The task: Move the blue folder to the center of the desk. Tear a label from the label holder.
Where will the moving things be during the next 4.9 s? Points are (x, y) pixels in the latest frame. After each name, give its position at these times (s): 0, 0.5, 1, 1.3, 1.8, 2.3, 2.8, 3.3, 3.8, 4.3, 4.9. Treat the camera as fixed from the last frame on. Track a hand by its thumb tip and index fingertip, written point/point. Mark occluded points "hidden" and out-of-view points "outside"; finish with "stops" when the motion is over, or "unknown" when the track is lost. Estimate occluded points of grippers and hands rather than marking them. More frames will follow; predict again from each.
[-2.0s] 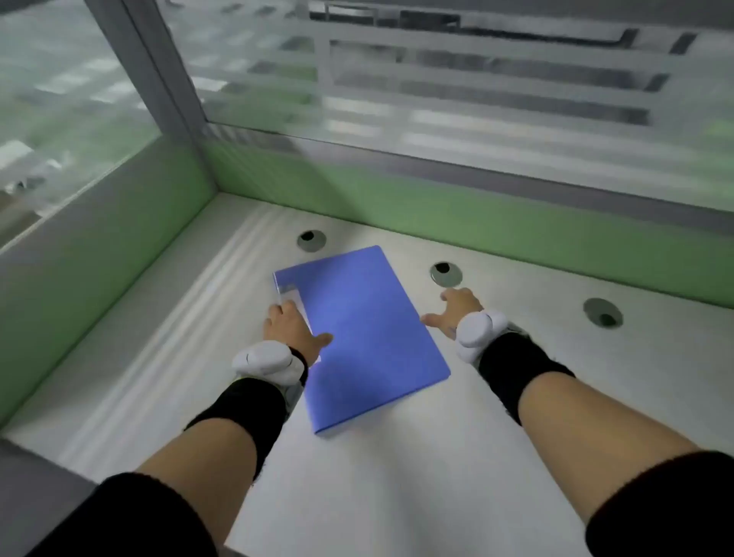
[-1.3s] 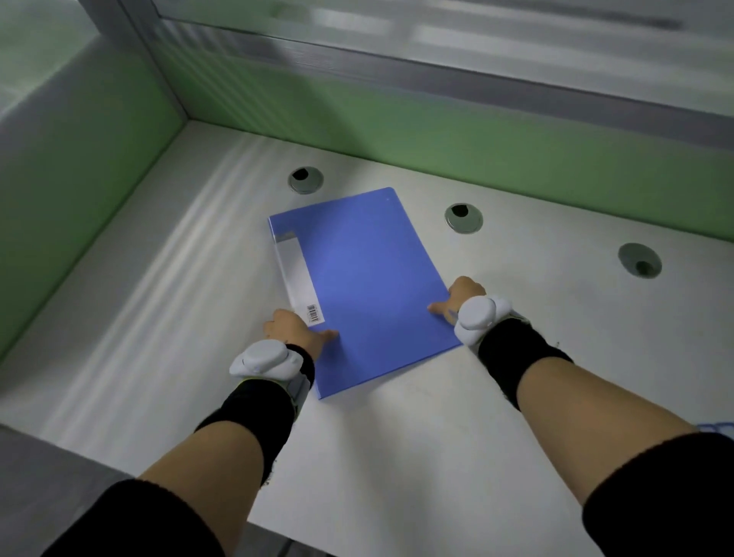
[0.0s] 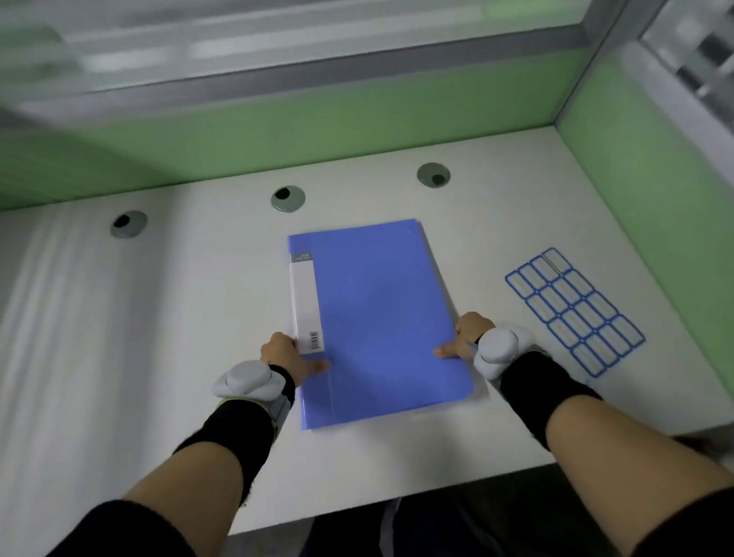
sheet of blue-bordered labels: (575, 311) (575, 311) (575, 311) (563, 318) (547, 321) (541, 292) (506, 200) (444, 124) (361, 79) (359, 87) (442, 150)
single white label sticker: (557, 261) (557, 261) (557, 261) (561, 259) (558, 261) (540, 231) (495, 141) (404, 39) outside outside (466, 18)
left hand: (332, 364)/(304, 357) (360, 322)/(332, 299) (503, 272)/(484, 248) (529, 270)/(514, 245) (523, 276)/(507, 252) (506, 237)/(491, 218) (465, 141)/(462, 142) (372, 45)/(370, 53) outside outside/(300, 3) (393, 65)/(393, 78)
right hand: (432, 352)/(459, 349) (463, 325)/(477, 336) (559, 283)/(565, 274) (566, 271)/(576, 262) (549, 276)/(566, 264) (553, 230)/(550, 225) (507, 138)/(506, 136) (419, 30)/(418, 31) outside outside (480, 13)/(479, 8)

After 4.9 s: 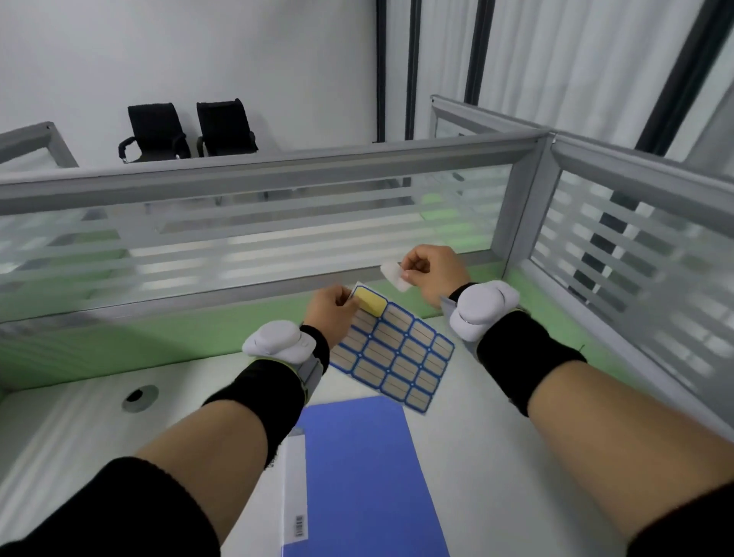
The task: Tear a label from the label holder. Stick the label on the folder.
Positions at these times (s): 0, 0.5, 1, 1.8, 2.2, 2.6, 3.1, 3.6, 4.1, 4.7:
sheet of blue-bordered labels: (390, 348) (483, 398) (524, 442) (514, 449) stops
single white label sticker: (396, 274) (494, 327) (529, 379) (409, 391) (382, 395) (375, 393) (374, 405) (375, 408) stops
left hand: (355, 297)/(354, 308) (467, 349)/(467, 357) (496, 394)/(496, 400) (371, 417)/(364, 409) (350, 425)/(344, 417) (354, 427)/(347, 418) (353, 428)/(347, 419) (354, 431)/(348, 421) (360, 409)/(360, 407) (370, 414)/(370, 408)
right hand: (403, 274)/(402, 270) (498, 329)/(500, 327) (531, 380)/(532, 378) (411, 388)/(411, 388) (391, 392)/(388, 395) (382, 388)/(381, 391) (383, 401)/(381, 404) (384, 405)/(380, 408) (398, 397)/(393, 399) (391, 409)/(387, 405)

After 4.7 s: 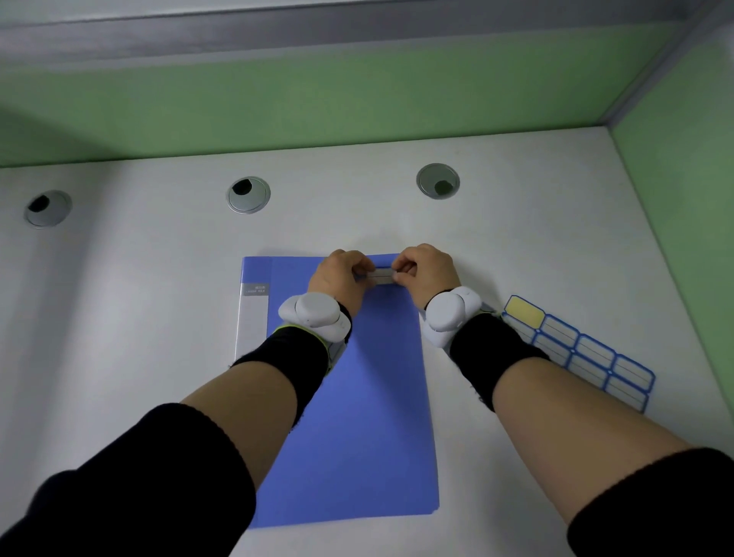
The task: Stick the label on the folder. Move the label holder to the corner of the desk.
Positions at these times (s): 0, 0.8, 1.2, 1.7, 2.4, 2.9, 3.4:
sheet of blue-bordered labels: (568, 358) (568, 358) (568, 358) (568, 358) (568, 358) (563, 371) (597, 356)
left hand: (369, 278)/(371, 269) (365, 282)/(370, 277) (355, 287)/(362, 283) (349, 289)/(340, 269) (450, 330)/(441, 292) (517, 359)/(518, 323) (545, 356)/(546, 326)
right hand: (400, 275)/(396, 269) (395, 278)/(390, 274) (412, 276)/(403, 273) (421, 279)/(420, 265) (518, 333)/(530, 302) (577, 381)/(581, 339) (596, 371)/(609, 337)

